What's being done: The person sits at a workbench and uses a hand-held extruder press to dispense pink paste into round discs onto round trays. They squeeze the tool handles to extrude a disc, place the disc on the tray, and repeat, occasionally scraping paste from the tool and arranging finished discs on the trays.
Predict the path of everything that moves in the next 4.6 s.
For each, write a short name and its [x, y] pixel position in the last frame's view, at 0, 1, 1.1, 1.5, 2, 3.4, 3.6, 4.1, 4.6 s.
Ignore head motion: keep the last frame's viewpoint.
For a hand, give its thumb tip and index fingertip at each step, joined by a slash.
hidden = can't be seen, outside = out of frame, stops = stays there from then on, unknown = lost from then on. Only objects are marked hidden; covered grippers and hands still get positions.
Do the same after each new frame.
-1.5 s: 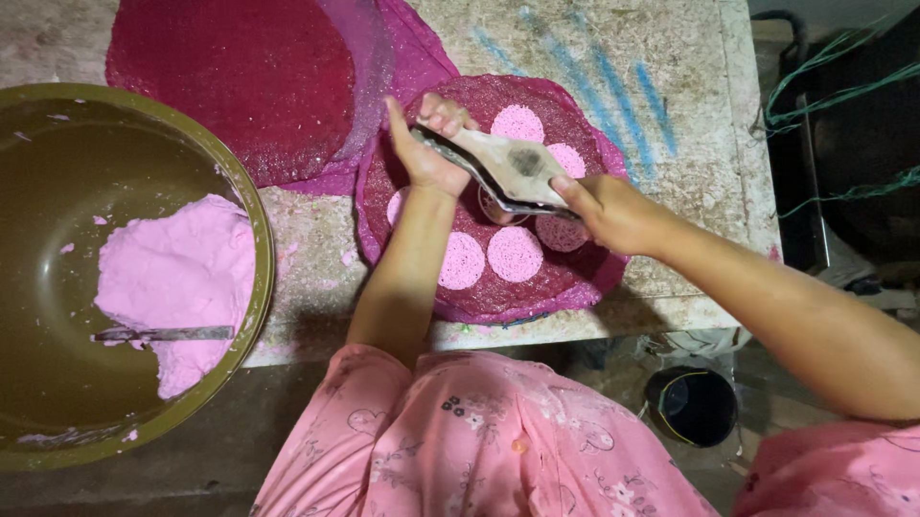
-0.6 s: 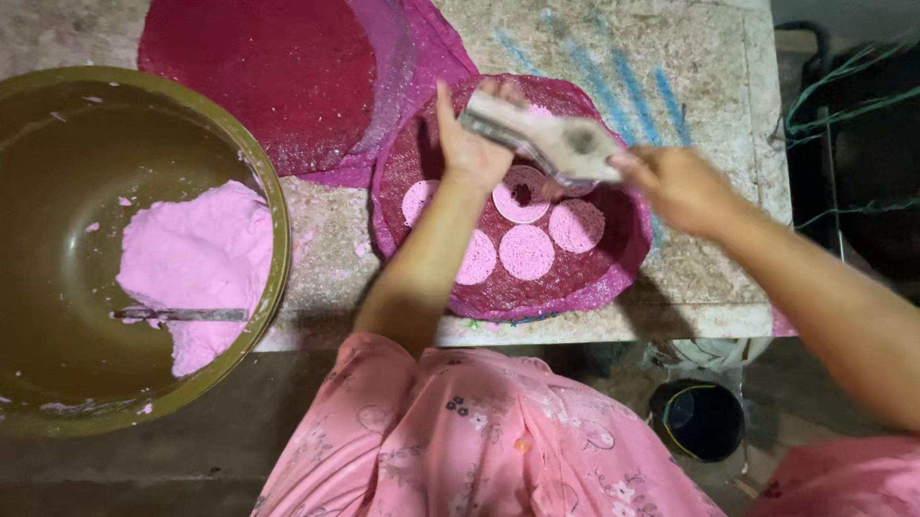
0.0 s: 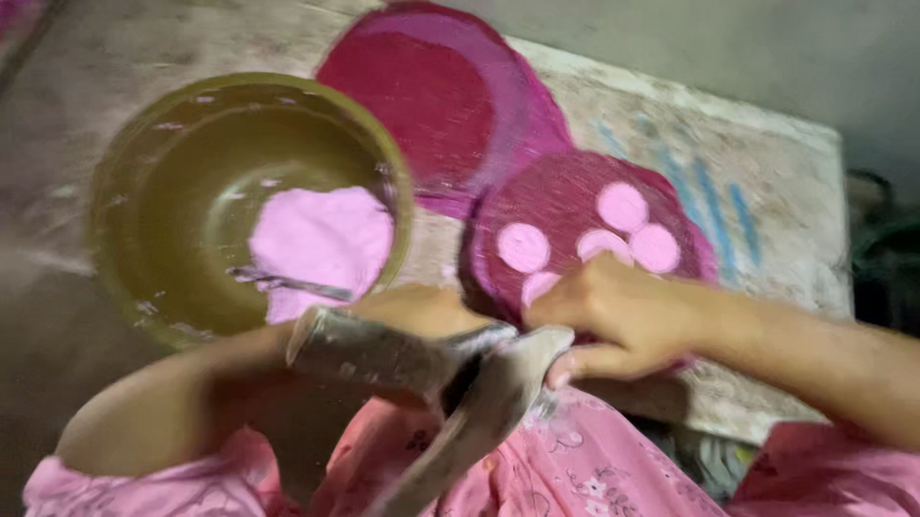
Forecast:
hand extruder press with brass barrel: [474, 381] [169, 241] [154, 252] [132, 266] [158, 224] [148, 227] [158, 245] [158, 236] [118, 250]
metal knife with wooden handle: [292, 284] [292, 284] [260, 272] [282, 185] [214, 151] [295, 196] [284, 163] [262, 181] [254, 243]
left hand: [474, 379]/[507, 356] [203, 288]/[205, 274] [189, 281]/[183, 267] [156, 312]/[158, 294] [182, 272]/[199, 257] [180, 281]/[184, 274] [183, 293]/[187, 286] [182, 281]/[186, 268] [161, 248]/[128, 239]
right hand: [551, 390]/[560, 336] [296, 213]/[275, 194] [296, 274]/[304, 251] [349, 174]/[353, 181] [309, 164]/[258, 135] [345, 204]/[323, 188] [350, 181]/[324, 156] [321, 193]/[286, 166] [300, 239]/[306, 236]

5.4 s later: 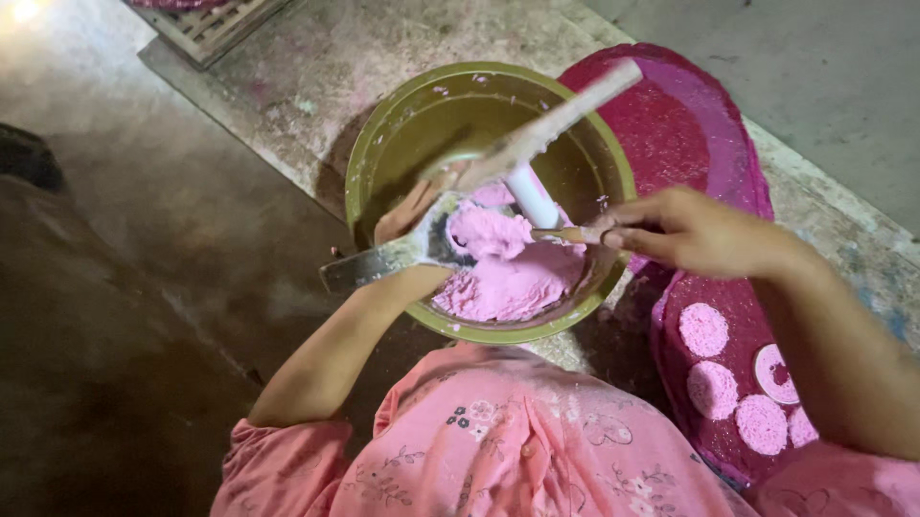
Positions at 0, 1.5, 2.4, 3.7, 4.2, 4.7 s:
hand extruder press with brass barrel: [457, 213] [461, 183] [457, 199] [401, 134] [658, 305] [781, 445]
metal knife with wooden handle: [549, 234] [542, 221] [530, 228] [464, 231] [437, 259] [437, 259]
left hand: [475, 238]/[467, 180] [457, 196]/[433, 147] [473, 224]/[470, 173] [404, 158]/[389, 129] [605, 347]/[619, 318] [774, 498]/[778, 458]
right hand: [613, 240]/[587, 236] [574, 223]/[551, 216] [634, 256]/[601, 231] [518, 270]/[491, 234] [851, 270]/[794, 183] [824, 495]/[854, 463]

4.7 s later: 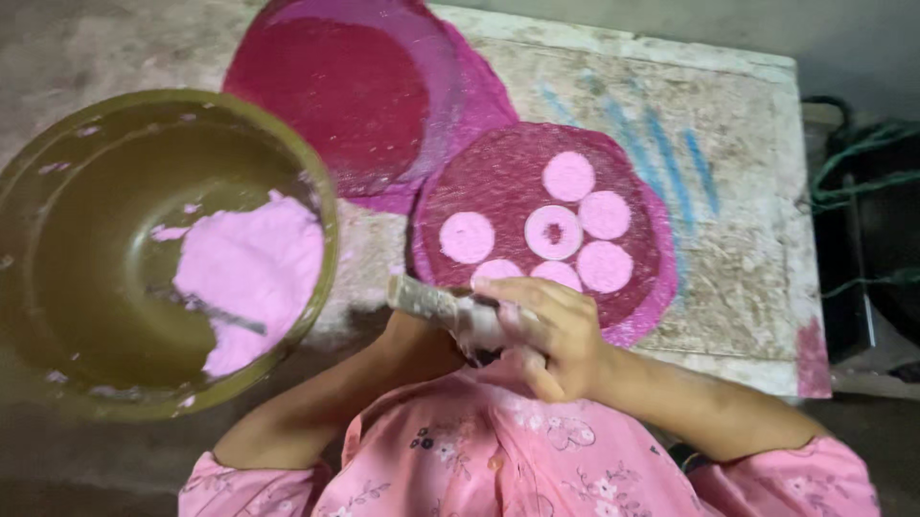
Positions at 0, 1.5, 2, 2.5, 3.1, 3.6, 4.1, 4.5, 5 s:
hand extruder press with brass barrel: [474, 319] [613, 193] [681, 204] [738, 263] [706, 255] [558, 216] [516, 171] [530, 154] [531, 167]
white ring mold: [553, 233] [553, 233] [553, 233] [561, 229] [512, 203] stops
left hand: [509, 361]/[510, 319] [541, 101]/[561, 104] [524, 242]/[536, 201] [554, 260]/[564, 187] [517, 202]/[501, 154] [450, 105]/[519, 96] [403, 98]/[431, 108] [430, 77]/[451, 90] [431, 94]/[452, 106]
right hand: [497, 349]/[489, 312] [669, 219]/[638, 262] [721, 254]/[666, 244] [768, 333]/[704, 296] [737, 325]/[671, 293] [618, 222]/[581, 266] [555, 176]/[571, 228] [566, 165]/[590, 195] [569, 170]/[588, 215]

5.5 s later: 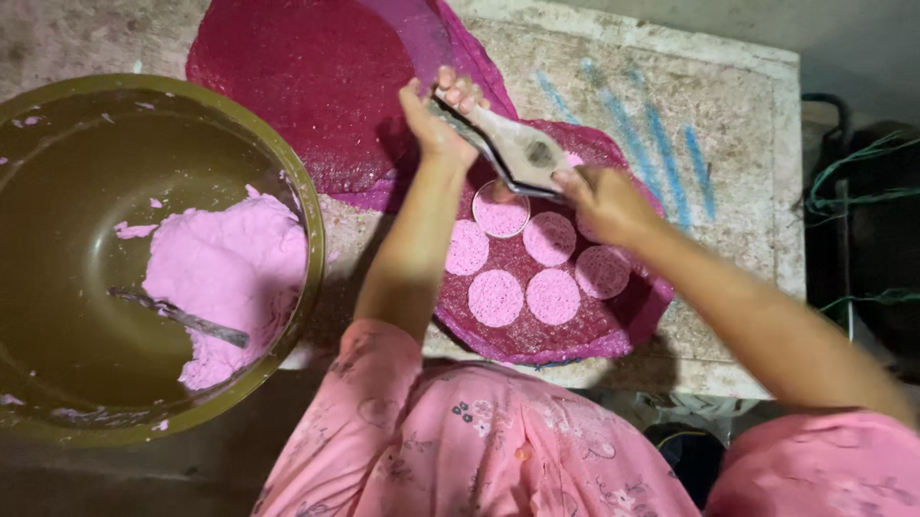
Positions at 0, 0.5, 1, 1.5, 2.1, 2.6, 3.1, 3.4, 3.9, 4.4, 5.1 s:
hand extruder press with brass barrel: [520, 155] [637, 163] [730, 262] [614, 251] [296, 507] [138, 343] outside [21, 338] outside outside outside
metal knife with wooden handle: [180, 316] [180, 316] [180, 316] [180, 316] [180, 316] [184, 314] [189, 312] [183, 297] [177, 204] [164, 239] [147, 288]
white ring mold: [500, 208] [504, 209] [516, 153] [515, 141] stops
left hand: [417, 65]/[446, 83] [507, 237]/[499, 157] [520, 185]/[512, 91] [539, 276]/[584, 215] [259, 495]/[267, 478] [81, 410]/[138, 383] [47, 337]/[1, 329] [91, 333]/[49, 325] [54, 334]/[13, 331] [28, 334]/outside [57, 332]/[23, 329]
right hand: [560, 173]/[573, 195] [671, 229]/[617, 210] [738, 322]/[687, 300] [623, 340]/[630, 312] [368, 494]/[385, 432] [244, 268]/[217, 249] [200, 294]/[197, 274] [224, 296]/[222, 282] [212, 193]/[226, 188] [175, 223]/[169, 213] [204, 269]/[205, 260]

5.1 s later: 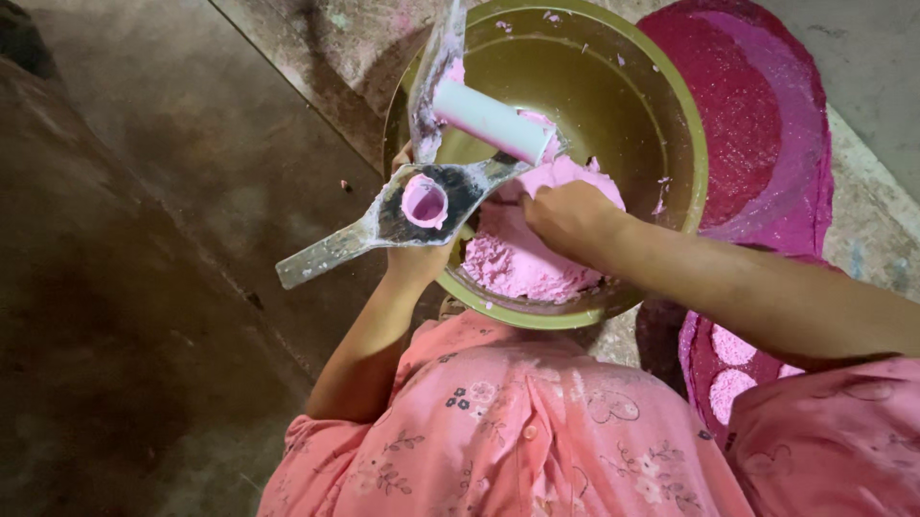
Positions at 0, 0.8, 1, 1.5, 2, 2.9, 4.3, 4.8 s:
hand extruder press with brass barrel: [428, 175] [481, 175] [512, 201] [476, 173] [493, 164] [454, 107] [696, 302] outside
metal knife with wooden handle: [505, 203] [628, 278] [618, 241] [602, 224] [586, 195] [516, 192] hidden [507, 270]
round magenta mesh tray: [769, 359] [769, 359] [769, 359] [769, 359] [769, 359] [769, 359] [769, 359] [782, 396]
left hand: [467, 199]/[450, 180] [505, 209]/[478, 140] [525, 234]/[532, 158] [507, 212]/[500, 172] [504, 205]/[492, 134] [466, 151]/[446, 84] [664, 341]/[701, 293] [774, 323]/[791, 268]
right hand: [546, 218]/[543, 210] [686, 310]/[650, 276] [681, 263]/[657, 239] [731, 269]/[701, 239] [717, 256]/[709, 229] [553, 241]/[537, 197] [770, 397]/[864, 269] outside/[892, 503]

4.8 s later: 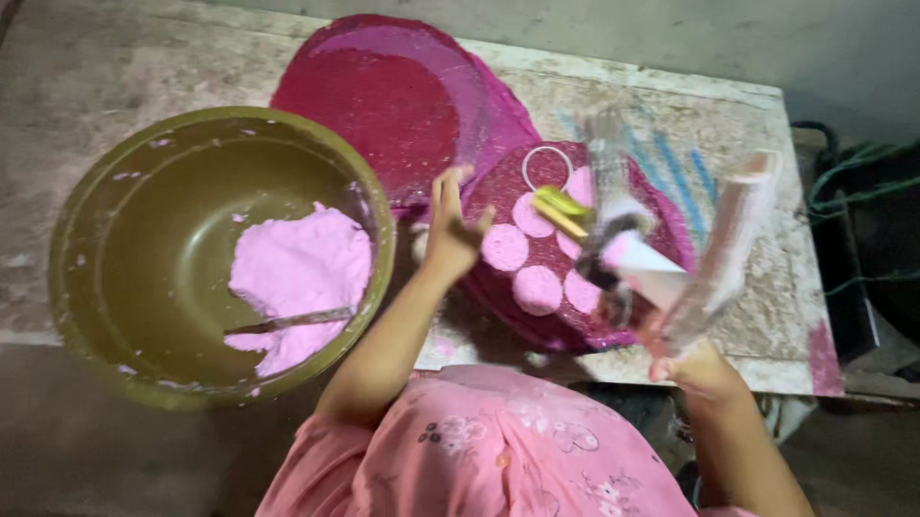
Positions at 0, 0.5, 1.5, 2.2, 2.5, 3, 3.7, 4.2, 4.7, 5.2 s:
hand extruder press with brass barrel: [640, 258] [715, 277] [594, 259] [549, 250] [552, 234] [565, 243] [572, 241] [669, 270] [696, 284] [781, 301]
white ring mold: [546, 169] [546, 169] [546, 169] [546, 169] [546, 169] [546, 169] [546, 169] [546, 169] [526, 282] [524, 278]
left hand: [492, 207]/[465, 165] [474, 234]/[468, 218] [500, 181]/[536, 151] [452, 191]/[467, 185] [463, 167]/[479, 166] [464, 175]/[483, 173] [481, 204]/[498, 208] [495, 290]/[498, 280] [514, 288]/[518, 277] [532, 310]/[488, 246]
right hand: [655, 379]/[615, 267] [711, 385]/[683, 298] [682, 270]/[622, 301] [606, 256]/[603, 315] [603, 250]/[598, 276] [604, 253]/[611, 305] [637, 281]/[589, 268] [719, 326]/[658, 298] [740, 342]/[678, 309] [775, 334]/[751, 334]

